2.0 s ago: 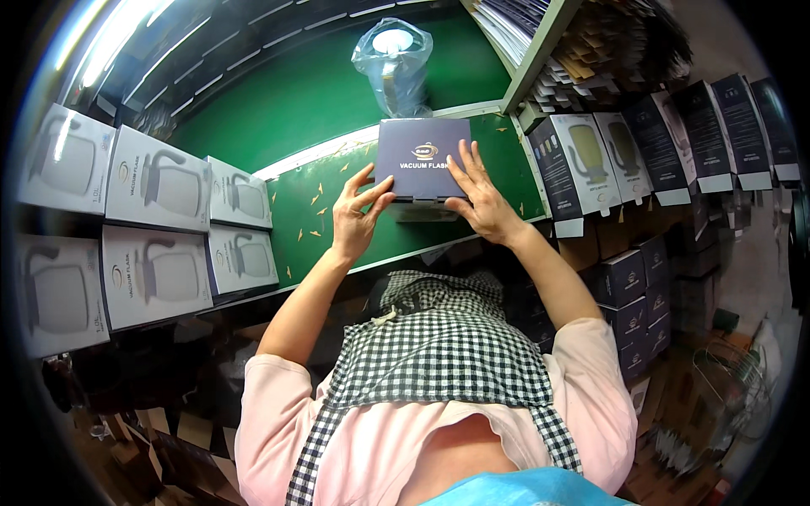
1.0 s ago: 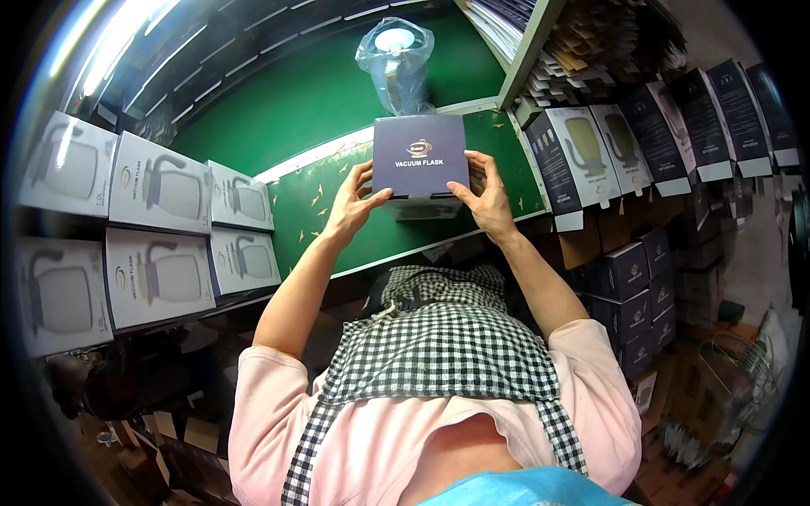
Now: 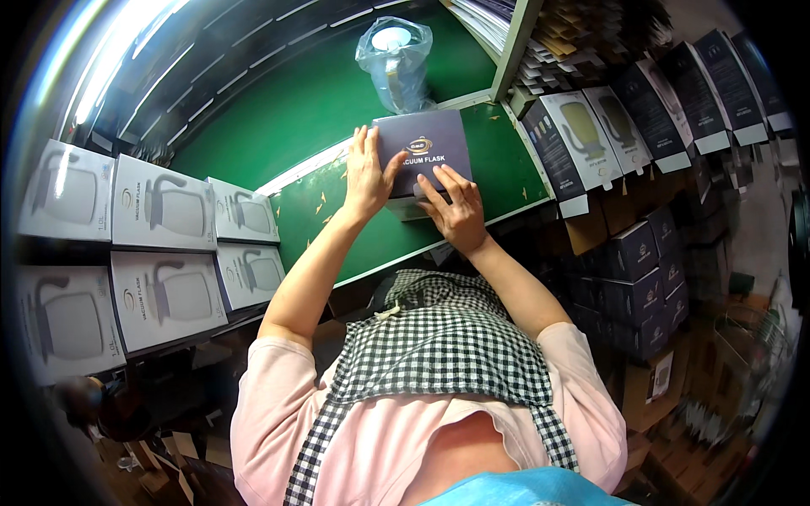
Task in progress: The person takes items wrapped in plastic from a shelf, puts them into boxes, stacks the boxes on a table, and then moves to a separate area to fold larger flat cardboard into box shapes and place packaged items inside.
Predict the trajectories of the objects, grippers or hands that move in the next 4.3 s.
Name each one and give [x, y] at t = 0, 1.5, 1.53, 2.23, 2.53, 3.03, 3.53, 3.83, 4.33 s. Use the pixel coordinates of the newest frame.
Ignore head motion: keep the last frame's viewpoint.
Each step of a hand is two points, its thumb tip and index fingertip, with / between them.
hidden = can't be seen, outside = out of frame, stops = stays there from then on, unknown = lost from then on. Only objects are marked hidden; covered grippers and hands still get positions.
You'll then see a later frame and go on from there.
purple vacuum flask box: [421, 159] [477, 45] [474, 48] hidden hidden hidden hidden hidden hidden
left hand: [408, 160]/[392, 137] [477, 93]/[482, 78] [488, 122]/[494, 107] [580, 331]/[590, 329] [617, 327]/[632, 321] [625, 330]/[639, 320] [627, 333]/[631, 323] [624, 326]/[638, 318] [625, 331]/[627, 324]
right hand: [430, 202]/[426, 186] [465, 281]/[470, 283] [470, 292]/[473, 294] [507, 381]/[508, 383] [533, 360]/[531, 362] [519, 335]/[510, 335] [534, 338]/[528, 336] [518, 337]/[512, 335] [533, 332]/[525, 329]

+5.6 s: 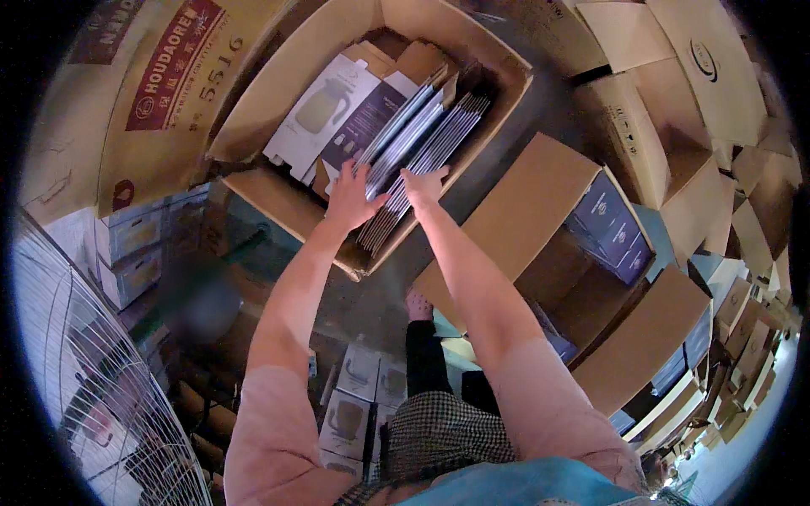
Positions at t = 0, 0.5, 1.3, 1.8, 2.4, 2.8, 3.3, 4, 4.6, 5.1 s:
stack of flat printed boxes: [411, 152] [414, 154] [564, 422] outside outside outside outside outside outside outside
left hand: [388, 193]/[366, 162] [379, 184]/[373, 142] [410, 417]/[404, 373] outside/[551, 501] outside outside outside outside outside outside
right hand: [403, 169]/[454, 165] [406, 169]/[468, 155] [464, 391]/[527, 350] outside outside outside outside outside outside outside

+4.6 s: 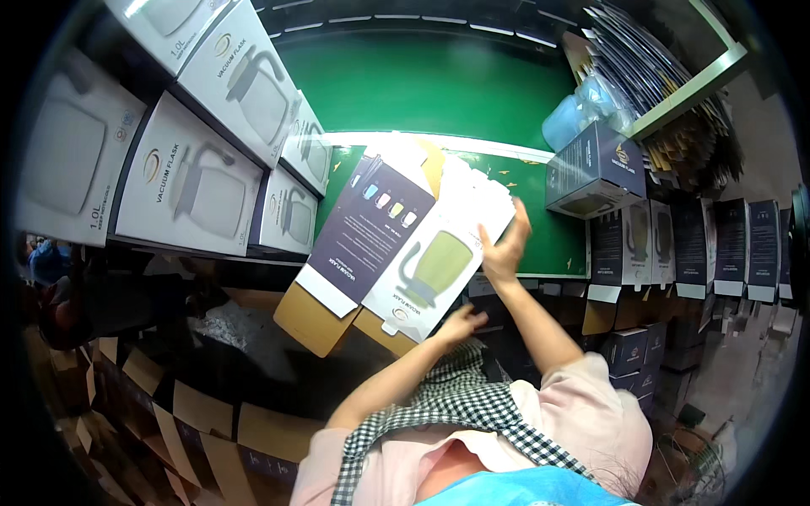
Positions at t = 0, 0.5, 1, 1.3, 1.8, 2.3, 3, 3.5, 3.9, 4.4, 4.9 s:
blue flask in plastic bag: [582, 114] [582, 114] [582, 114] [600, 96] [519, 63] stops
stack of flat printed boxes: [399, 240] [374, 212] [389, 212] stops
purple vacuum flask box: hidden hidden hidden hidden hidden [378, 214] [409, 209] [623, 183] [670, 199] [571, 208] [608, 225]
left hand: [485, 319]/[476, 307] [382, 230]/[358, 200] [587, 120]/[556, 96] [550, 63]/[554, 70] [449, 38]/[458, 46] [337, 192]/[306, 194] [333, 163]/[327, 163] [552, 93]/[541, 80] [682, 197]/[651, 116] [526, 146]/[500, 114] [577, 224]/[601, 184]
right hand: [474, 228]/[506, 208] [428, 196]/[443, 188] [506, 232]/[523, 216] [506, 232]/[518, 217] [509, 236]/[520, 220] [433, 205]/[440, 192] [494, 169]/[480, 175] [724, 167]/[682, 134] [722, 202]/[661, 125] [617, 150]/[605, 104] [627, 217]/[643, 188]

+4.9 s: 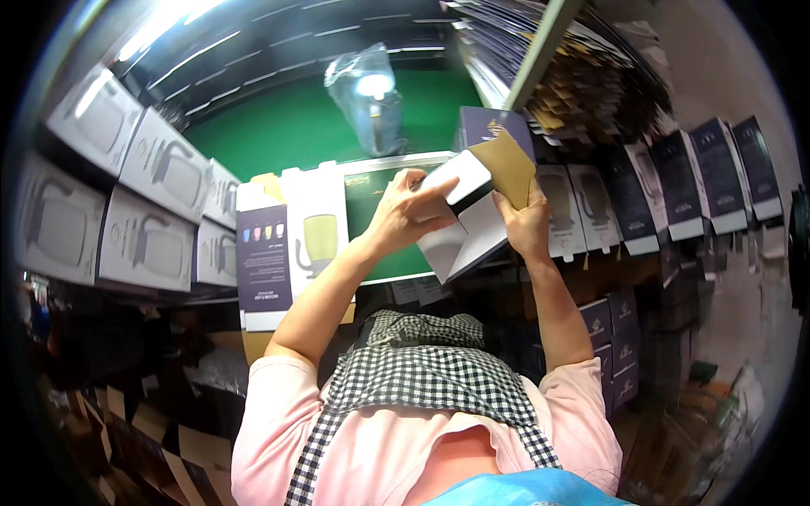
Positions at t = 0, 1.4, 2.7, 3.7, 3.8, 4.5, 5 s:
blue flask in plastic bag: [370, 101] [370, 101] [546, 143] [492, 177] [495, 207] hidden hidden
purple vacuum flask box: [468, 213] [461, 185] [500, 238] [496, 192] [501, 204] [495, 203] [487, 200]
left hand: [439, 220]/[449, 174] [476, 243]/[470, 234] [507, 161]/[499, 150] [514, 210]/[494, 179] [495, 206]/[476, 176] [451, 225]/[459, 211] [459, 238]/[466, 211]
right hand: [489, 199]/[503, 164] [523, 245]/[535, 222] [516, 230]/[541, 208] [552, 158]/[541, 150] [543, 196]/[529, 178] [503, 232]/[518, 200] [501, 241]/[512, 202]

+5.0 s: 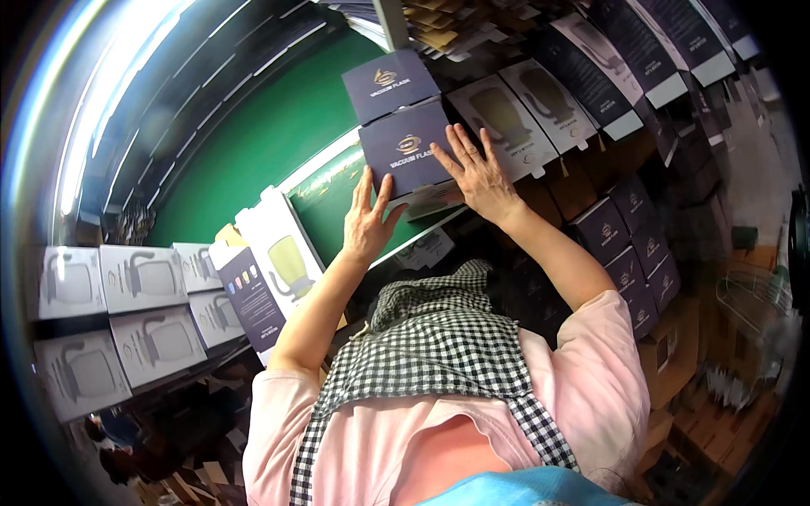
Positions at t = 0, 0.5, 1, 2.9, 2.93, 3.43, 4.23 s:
purple vacuum flask box: [390, 86] [390, 86] [390, 86] [534, 303] [541, 303] [539, 257] [533, 266]
purple vacuum flask box: [410, 156] [413, 150] [411, 151] [557, 354] [558, 352] [555, 293] [553, 295]
left hand: [401, 206]/[392, 177] [425, 187]/[423, 180] [405, 158]/[369, 131] [496, 286]/[493, 281] [506, 289]/[504, 287] [514, 261]/[509, 259] [334, 272]/[293, 273]
right hand: [448, 189]/[436, 145] [443, 197]/[436, 192] [430, 203]/[425, 178] [561, 374]/[558, 356] [560, 374]/[558, 359] [562, 311]/[550, 307] [481, 268]/[478, 270]

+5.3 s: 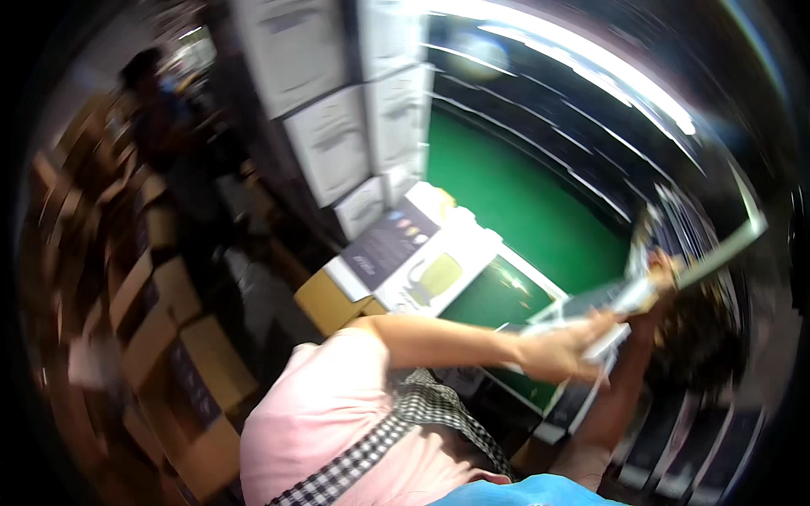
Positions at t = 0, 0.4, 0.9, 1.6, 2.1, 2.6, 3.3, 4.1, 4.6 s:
purple and white flask box: [607, 310] [562, 299] [504, 304] [570, 308] [632, 314] [608, 310] [629, 306] stops
purple and white flask box: hidden hidden hidden hidden hidden hidden [405, 257] [534, 318] [547, 283]
left hand: [593, 374]/[616, 312] [555, 220]/[561, 235] [512, 220]/[515, 218] [541, 296]/[545, 235] [526, 284]/[547, 237] [537, 330]/[547, 304] [435, 294]/[435, 274] [516, 224]/[525, 226] [501, 255]/[505, 236]
right hand: [637, 248]/[630, 230] [640, 272]/[636, 241] [543, 310]/[541, 257] [571, 309]/[573, 300] [563, 367]/[599, 353] [556, 361]/[589, 363] [483, 293]/[490, 286] [592, 203]/[575, 178] [639, 253]/[635, 226]

